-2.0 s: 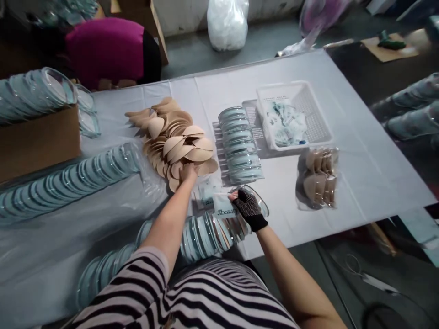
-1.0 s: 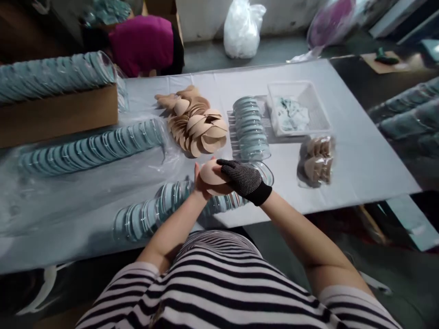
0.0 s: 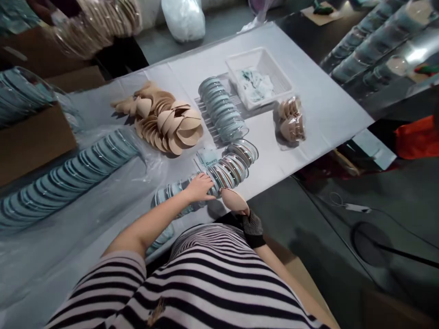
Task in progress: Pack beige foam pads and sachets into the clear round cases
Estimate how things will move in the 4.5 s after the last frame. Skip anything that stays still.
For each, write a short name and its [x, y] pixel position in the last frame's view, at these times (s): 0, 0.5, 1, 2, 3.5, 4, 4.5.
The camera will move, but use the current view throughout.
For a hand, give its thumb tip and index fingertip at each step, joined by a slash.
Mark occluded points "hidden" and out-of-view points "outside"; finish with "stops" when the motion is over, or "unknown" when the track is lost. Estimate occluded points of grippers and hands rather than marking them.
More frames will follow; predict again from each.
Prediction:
beige foam pads: [234, 200] [224, 192] hidden hidden hidden hidden hidden
beige foam pads: hidden hidden hidden hidden [218, 163] [207, 178] [233, 208]
white printed sachet: [207, 158] [207, 158] [207, 158] [213, 157] [221, 168] [214, 202] hidden
left hand: [215, 198]/[212, 190] [223, 202]/[217, 196] [224, 202]/[221, 197] [210, 160]/[210, 162] [214, 161]/[218, 159] [196, 162]/[212, 159] [208, 209]/[209, 199]
right hand: [241, 211]/[239, 208] [233, 203]/[233, 193] [224, 200]/[222, 198] [221, 163]/[220, 154] [220, 151]/[217, 144] [214, 199]/[209, 175] [239, 216]/[235, 210]

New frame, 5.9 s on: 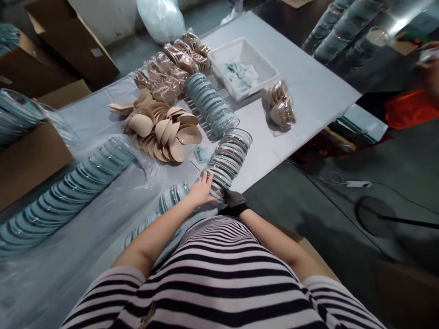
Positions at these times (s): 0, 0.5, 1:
stack of clear round cases: [228, 162] [233, 162] [252, 153]
left hand: [216, 201]/[213, 174] [228, 200]/[220, 176] [238, 135]/[237, 133]
right hand: [221, 197]/[220, 196] [238, 160]/[239, 155] [245, 137]/[243, 135]

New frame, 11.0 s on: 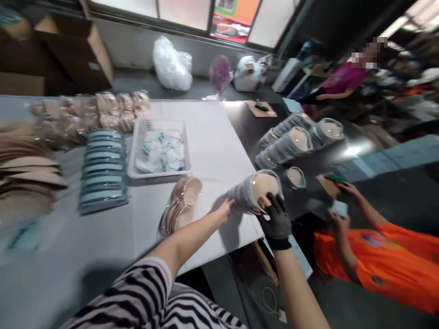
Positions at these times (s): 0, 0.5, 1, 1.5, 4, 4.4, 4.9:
stack of clear round cases: [252, 193] hidden hidden hidden [218, 199] stops
stack of clear round cases: hidden outside outside outside [10, 285] stops
beige foam pads: hidden hidden hidden hidden [30, 191] [44, 192] outside
white printed sachet: hidden [32, 230] [32, 230] [32, 230] [43, 210] [36, 209] outside
left hand: [236, 203]/[236, 202] [52, 251]/[63, 244] outside outside [37, 198]/[39, 200] [34, 187]/[37, 190] unknown

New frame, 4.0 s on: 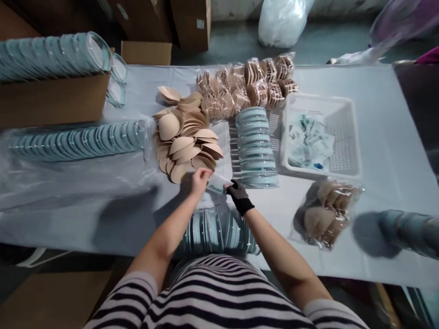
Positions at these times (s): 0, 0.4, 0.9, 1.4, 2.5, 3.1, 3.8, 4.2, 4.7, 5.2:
beige foam pads: [204, 164] [214, 168] [211, 202] [218, 226] [260, 256] hidden hidden hidden hidden hidden
beige foam pads: hidden hidden hidden hidden [202, 162] [202, 162] [202, 162] [202, 162] [207, 155] [236, 197]
white printed sachet: hidden hidden hidden [205, 195] [205, 195] [205, 195] [210, 191] [217, 218] [244, 210] hidden
right hand: [224, 184]/[224, 182] [223, 176]/[224, 178] [223, 180]/[221, 175] [226, 255]/[220, 219] [265, 272]/[267, 259] [256, 259]/[252, 257] [246, 229]/[245, 222] [226, 213]/[225, 216] [252, 207]/[251, 208] [239, 190]/[238, 178]

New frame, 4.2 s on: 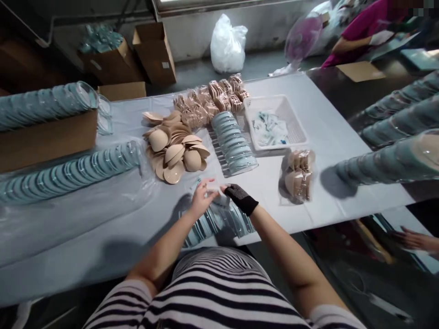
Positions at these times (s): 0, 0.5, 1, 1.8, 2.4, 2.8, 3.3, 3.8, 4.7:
beige foam pads: [193, 160] [196, 154] [225, 169] [253, 196] [253, 244] [247, 230] [240, 218] hidden hidden
white printed sachet: [215, 190] [234, 180] hidden hidden hidden hidden hidden hidden hidden
left hand: [217, 192]/[214, 191] [206, 151]/[207, 150] [222, 164]/[222, 155] [236, 187]/[244, 192] [238, 232]/[237, 221] [238, 233]/[237, 225] [235, 223]/[236, 210] [235, 223]/[237, 210] [197, 186]/[194, 185]
right hand: [221, 186]/[222, 191] [239, 177]/[240, 180] [224, 161]/[222, 153] [261, 207]/[260, 194] [258, 256]/[263, 240] [248, 236]/[249, 224] [244, 226]/[245, 223] [237, 225]/[237, 223] [254, 205]/[252, 209]

